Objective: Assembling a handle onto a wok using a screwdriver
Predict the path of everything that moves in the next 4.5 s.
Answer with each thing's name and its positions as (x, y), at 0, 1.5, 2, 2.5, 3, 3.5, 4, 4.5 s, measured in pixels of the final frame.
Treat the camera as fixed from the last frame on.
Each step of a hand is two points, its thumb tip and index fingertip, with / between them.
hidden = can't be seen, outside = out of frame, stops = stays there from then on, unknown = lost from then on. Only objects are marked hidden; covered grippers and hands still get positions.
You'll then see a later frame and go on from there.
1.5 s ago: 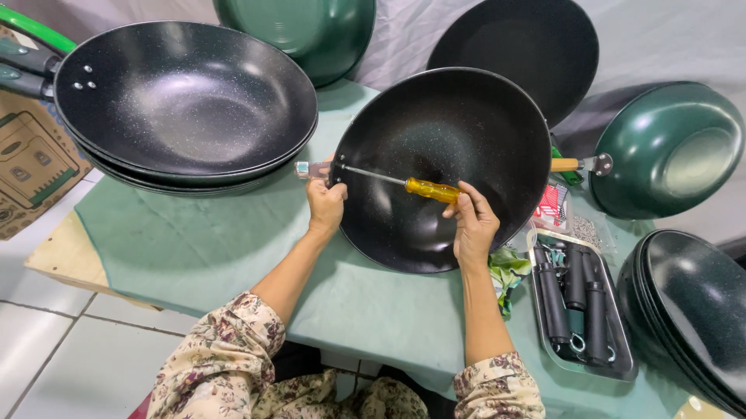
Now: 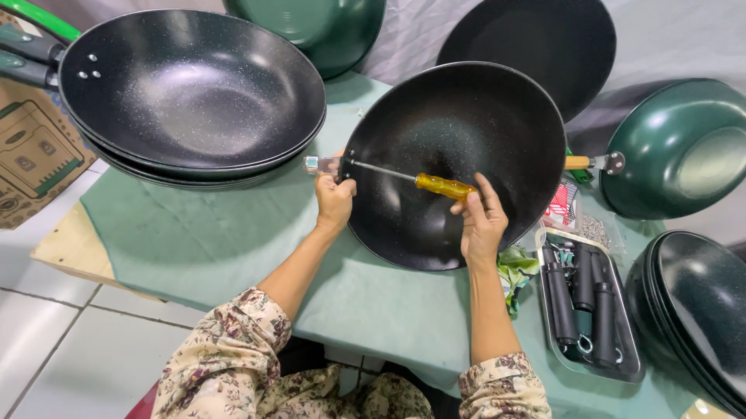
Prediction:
left hand: (360, 180)/(356, 184) (363, 174)/(359, 190) (337, 153)/(352, 189) (334, 150)/(355, 151) (336, 148)/(359, 150) (336, 152)/(355, 147) (338, 150)/(357, 151) (336, 152)/(351, 144)

